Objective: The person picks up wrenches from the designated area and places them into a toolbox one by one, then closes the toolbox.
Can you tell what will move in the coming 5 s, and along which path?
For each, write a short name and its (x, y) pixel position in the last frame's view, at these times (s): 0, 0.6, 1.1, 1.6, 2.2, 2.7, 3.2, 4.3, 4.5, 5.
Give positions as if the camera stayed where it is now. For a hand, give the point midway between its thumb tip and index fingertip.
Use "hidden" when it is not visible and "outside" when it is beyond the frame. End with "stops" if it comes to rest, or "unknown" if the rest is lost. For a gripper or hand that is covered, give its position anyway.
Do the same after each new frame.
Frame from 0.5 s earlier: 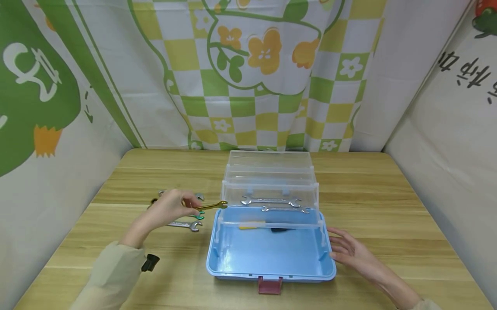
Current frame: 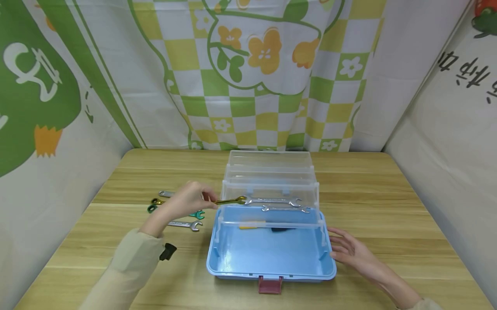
gold ratcheting combination wrench: (217, 203) (239, 199) (257, 201) (264, 208) (265, 214) (264, 213) stops
left hand: (213, 204) (234, 200) (252, 203) (260, 209) (261, 215) (261, 214) (260, 211) (261, 210) (261, 209) (255, 208)

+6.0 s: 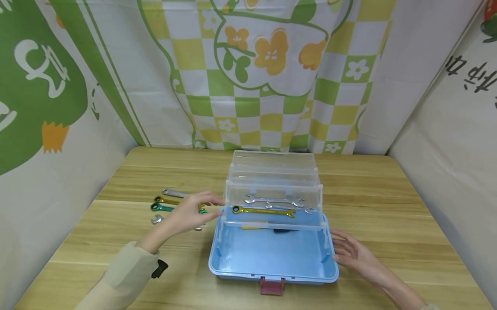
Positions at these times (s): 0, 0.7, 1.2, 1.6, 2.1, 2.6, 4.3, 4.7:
left hand: (217, 207) (198, 212) (189, 216) (182, 218) (179, 221) (180, 222) (180, 224) (179, 226)

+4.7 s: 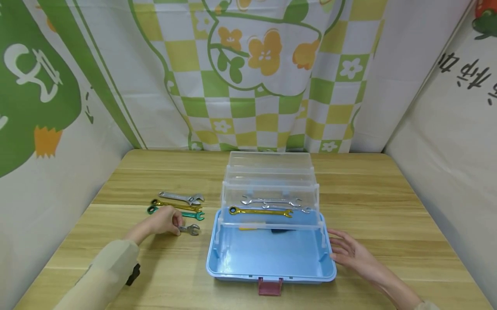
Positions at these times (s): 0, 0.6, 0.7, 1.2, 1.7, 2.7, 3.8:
silver double open-end wrench: (174, 227) (174, 227) (174, 227) (173, 223) (174, 219) (194, 205) (239, 197)
left hand: (176, 228) (176, 229) (176, 229) (175, 225) (175, 219) (195, 206) (238, 198)

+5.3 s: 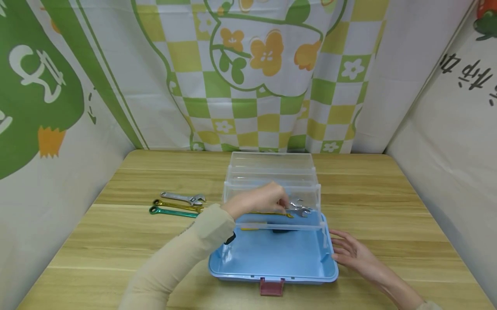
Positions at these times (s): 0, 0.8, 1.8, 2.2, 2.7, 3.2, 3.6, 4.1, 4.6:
silver double open-end wrench: (281, 208) (280, 219) stops
left hand: (279, 211) (282, 219) (282, 220) (281, 219) (278, 212) (258, 208) (235, 204) (207, 203) (192, 206)

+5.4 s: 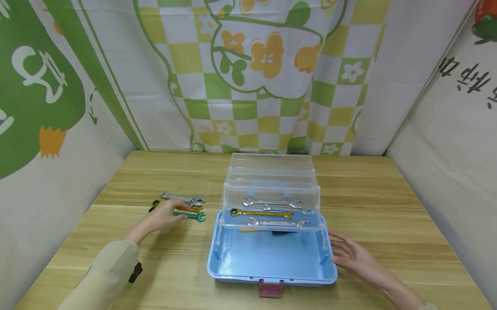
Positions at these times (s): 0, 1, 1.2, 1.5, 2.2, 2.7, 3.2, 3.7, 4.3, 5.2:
green ratcheting combination wrench: (178, 214) (179, 213) (179, 213) (178, 213) (179, 214) (178, 215) (178, 216) (178, 215) (179, 208) (185, 193)
left hand: (184, 211) (182, 214) (182, 214) (180, 214) (180, 214) (179, 215) (178, 216) (178, 215) (178, 208) (182, 194)

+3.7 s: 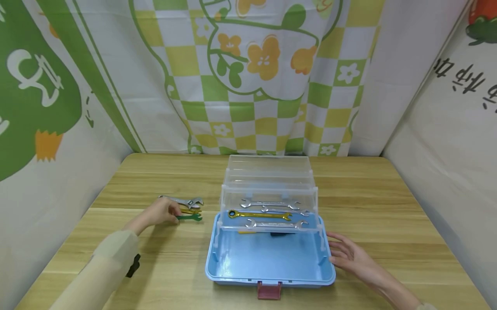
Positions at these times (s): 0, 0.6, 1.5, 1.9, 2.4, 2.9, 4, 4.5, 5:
green ratcheting combination wrench: (175, 217) (177, 211) (182, 195) (190, 190) (203, 181) (218, 175) (256, 173) (267, 175) (274, 179)
left hand: (175, 217) (176, 211) (180, 196) (187, 190) (201, 182) (215, 177) (252, 173) (263, 176) (268, 179)

